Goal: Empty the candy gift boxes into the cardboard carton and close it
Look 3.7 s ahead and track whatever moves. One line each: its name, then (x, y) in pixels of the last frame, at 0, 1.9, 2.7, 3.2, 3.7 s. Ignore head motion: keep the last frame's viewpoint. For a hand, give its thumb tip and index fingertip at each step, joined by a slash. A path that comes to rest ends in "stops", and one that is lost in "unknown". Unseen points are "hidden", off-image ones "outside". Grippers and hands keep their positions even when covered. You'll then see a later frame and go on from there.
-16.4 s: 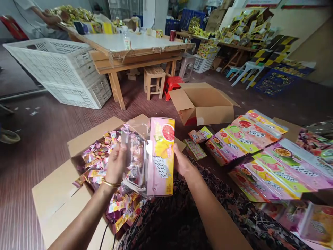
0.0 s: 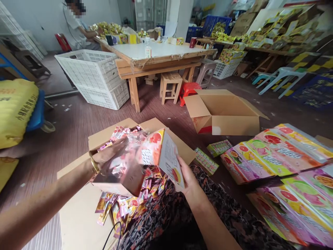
orange grapefruit candy box: (162, 156) (174, 155) (180, 161) (206, 153) (199, 155)
clear plastic tray: (122, 169) (153, 156) (173, 158) (229, 149) (224, 150)
left hand: (126, 141)/(128, 136) (145, 157)/(136, 135) (159, 161)/(158, 166) (120, 194)/(120, 183) (121, 186)/(125, 182)
right hand: (174, 155)/(167, 156) (193, 175)/(175, 160) (208, 167)/(201, 154) (253, 173)/(246, 160) (249, 171)/(242, 165)

